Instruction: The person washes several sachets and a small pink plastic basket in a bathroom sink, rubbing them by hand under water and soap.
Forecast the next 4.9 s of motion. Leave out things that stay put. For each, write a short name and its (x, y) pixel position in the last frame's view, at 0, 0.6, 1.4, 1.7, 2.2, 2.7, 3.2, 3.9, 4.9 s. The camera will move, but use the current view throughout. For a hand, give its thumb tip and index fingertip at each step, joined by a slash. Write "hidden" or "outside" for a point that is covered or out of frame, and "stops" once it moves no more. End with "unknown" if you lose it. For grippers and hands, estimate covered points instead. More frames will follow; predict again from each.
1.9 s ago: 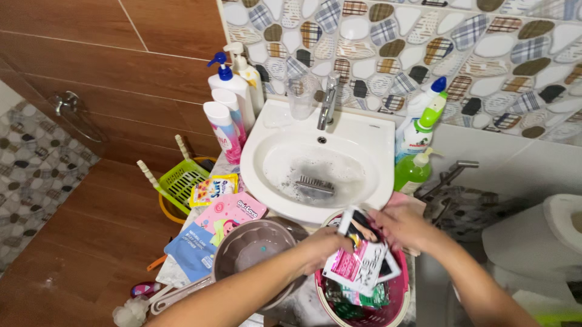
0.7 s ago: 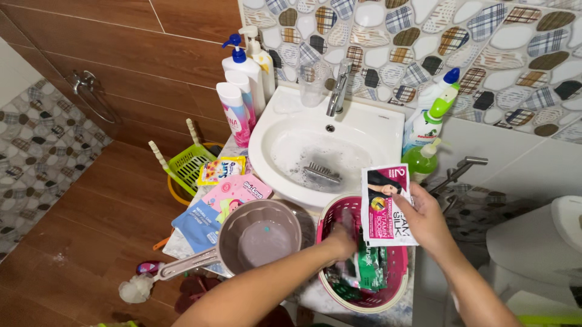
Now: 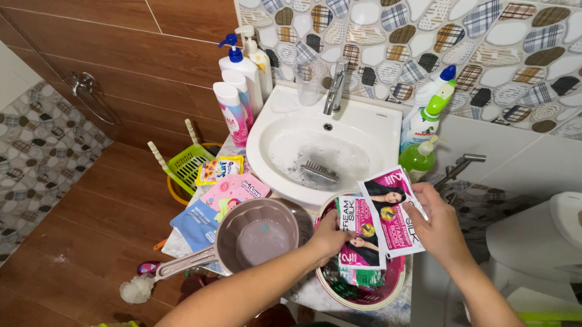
stack of pink Cream Silk and green sachets: (394, 213) (372, 228) (361, 252) (354, 257) (367, 228) (382, 210) (388, 215) stops
green and silver foil sachets: hidden hidden hidden hidden (342, 272) (353, 274) (353, 275) (367, 271) (344, 271)
left hand: (354, 232)/(352, 218) (345, 222)/(357, 221) (340, 220)/(357, 232) (342, 222)/(352, 237) (351, 211)/(361, 217) (352, 276)/(364, 227) (335, 277)/(346, 263) (368, 255)/(371, 253) (331, 259)/(358, 241)
right hand: (406, 203)/(408, 191) (384, 223)/(391, 194) (370, 255)/(387, 224) (349, 261)/(375, 217) (370, 225)/(385, 182) (394, 210)/(391, 189) (409, 217)/(397, 216) (412, 218)/(400, 216) (406, 222)/(396, 214)

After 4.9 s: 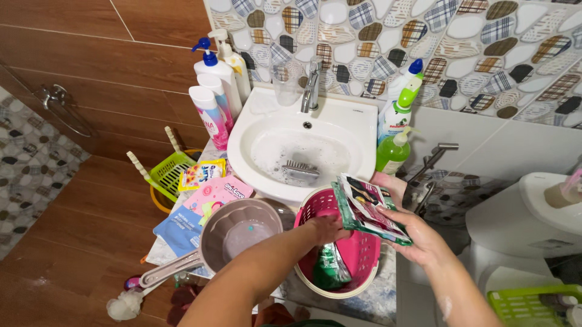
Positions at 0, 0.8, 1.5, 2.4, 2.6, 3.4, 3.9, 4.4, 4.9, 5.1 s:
stack of pink Cream Silk and green sachets: (371, 209) (349, 238) (341, 255) stops
green and silver foil sachets: (331, 264) (311, 209) (338, 188) (343, 193) (342, 197) (344, 194) (320, 196) (342, 192) (337, 170) (336, 169)
left hand: (318, 254)/(344, 234) (306, 205)/(309, 193) (329, 187)/(335, 183) (320, 186)/(315, 177) (330, 188)/(331, 190) (326, 181)/(341, 194) (313, 181)/(321, 190) (355, 198)/(339, 197) (339, 175)/(335, 181) (326, 165)/(330, 183)
right hand: (385, 210)/(376, 205) (362, 242)/(378, 197) (346, 194)/(350, 185) (359, 198)/(376, 166) (357, 198)/(358, 188) (351, 201)/(353, 198) (358, 216)/(359, 207) (353, 195)/(352, 186) (337, 186)/(333, 182) (337, 181)/(334, 180)

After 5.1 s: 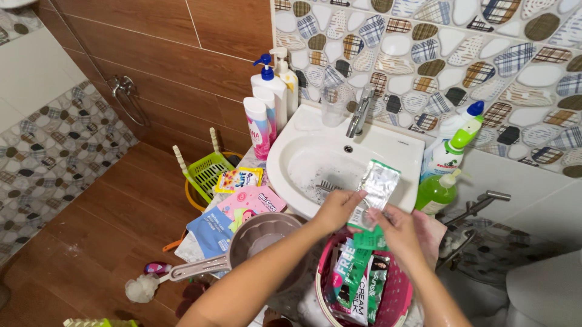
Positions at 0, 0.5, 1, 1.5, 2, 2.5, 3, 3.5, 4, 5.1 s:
green and silver foil sachets: (374, 200) (357, 182) (344, 170) (340, 169) (339, 171) (339, 167) (337, 165) (343, 172) (341, 175) (340, 193)
left hand: (362, 194)/(363, 212) (357, 196)/(356, 192) (348, 176)/(344, 185) (346, 174)/(349, 181) (344, 174)/(349, 181) (341, 173)/(345, 184) (342, 170)/(342, 187) (349, 176)/(345, 186) (351, 170)/(346, 172) (347, 158)/(334, 168)
right hand: (372, 212)/(368, 210) (374, 186)/(366, 188) (354, 183)/(349, 185) (355, 172)/(349, 178) (353, 168)/(347, 177) (348, 168)/(342, 175) (347, 171)/(341, 175) (359, 165)/(352, 171) (350, 181)/(346, 186) (346, 191)/(347, 199)

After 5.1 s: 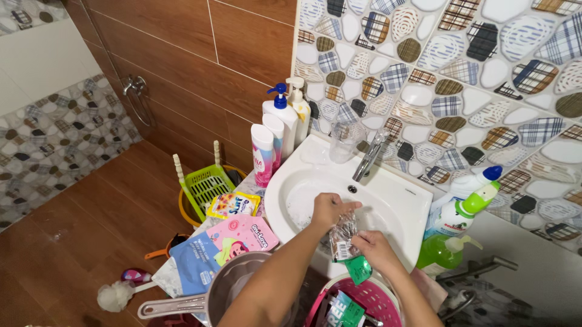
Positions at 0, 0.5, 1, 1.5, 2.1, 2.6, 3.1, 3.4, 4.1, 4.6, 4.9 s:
green and silver foil sachets: (346, 241) (324, 241) (327, 258) (341, 249) (342, 251) (342, 241) (340, 239) (336, 237) (342, 247) (342, 250) (342, 240)
left hand: (359, 204)/(343, 213) (333, 209)/(318, 216) (339, 239)/(324, 238) (356, 228)/(355, 227) (343, 214)/(343, 220) (331, 201)/(332, 209) (310, 199)/(322, 215) (324, 198)/(323, 211) (334, 233)/(334, 233) (333, 237)/(334, 237) (333, 234)/(331, 231)
right hand: (352, 240)/(352, 248) (370, 242)/(374, 247) (354, 255)/(351, 250) (357, 228)/(353, 213) (350, 226)/(348, 241) (349, 243)/(349, 232) (348, 236)/(343, 233) (339, 242)/(337, 239) (342, 240)/(338, 240) (344, 250)/(345, 249) (342, 240)/(344, 238)

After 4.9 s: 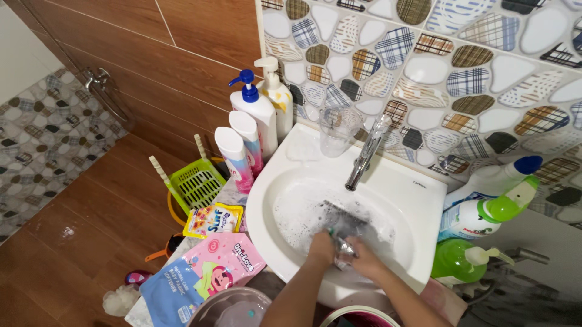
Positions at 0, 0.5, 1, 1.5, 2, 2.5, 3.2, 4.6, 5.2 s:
green and silver foil sachets: (344, 249) (349, 261) (349, 256) (337, 239) (324, 223) (209, 207) (383, 243) hidden hidden
left hand: (333, 243)/(331, 239) (347, 246)/(344, 243) (351, 230)/(348, 237) (337, 200)/(343, 219) (275, 205)/(271, 196) (220, 193)/(226, 185) (290, 238)/(292, 233) (209, 250)/(215, 240) outside/(338, 305)
right hand: (344, 251)/(346, 246) (348, 241)/(352, 251) (344, 237)/(342, 241) (347, 204)/(343, 222) (338, 215)/(342, 212) (227, 217)/(232, 198) (387, 257)/(386, 248) (368, 310)/(359, 293) outside/(376, 313)

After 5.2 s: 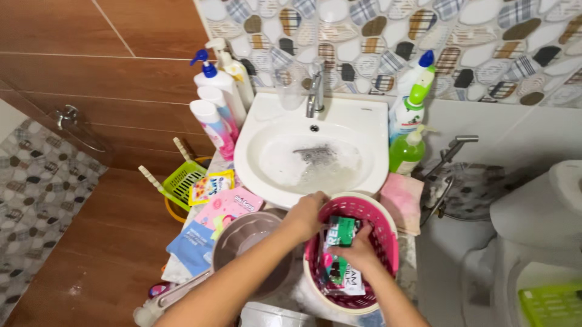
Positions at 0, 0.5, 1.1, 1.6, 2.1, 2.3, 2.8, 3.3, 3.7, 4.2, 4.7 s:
stack of pink Cream Silk and green sachets: (343, 254) (346, 248) (338, 147) (327, 160) (336, 175) (337, 176) (340, 181) (338, 186) (342, 183) (340, 179) (339, 174)
left hand: (325, 222)/(327, 202) (337, 203)/(336, 190) (340, 144)/(332, 138) (321, 145)/(308, 156) (322, 156)/(323, 153) (330, 148)/(328, 142) (331, 148)/(331, 159) (331, 154)/(326, 166) (344, 175)/(326, 161) (338, 164)/(333, 163) (335, 161)/(334, 157)
right hand: (329, 251)/(366, 219) (344, 234)/(347, 220) (374, 138)/(364, 138) (333, 152)/(342, 151) (347, 164)/(349, 168) (342, 167)/(340, 156) (335, 155)/(338, 157) (345, 179)/(348, 168) (351, 162)/(351, 164) (356, 156)/(345, 170) (351, 163)/(348, 152)

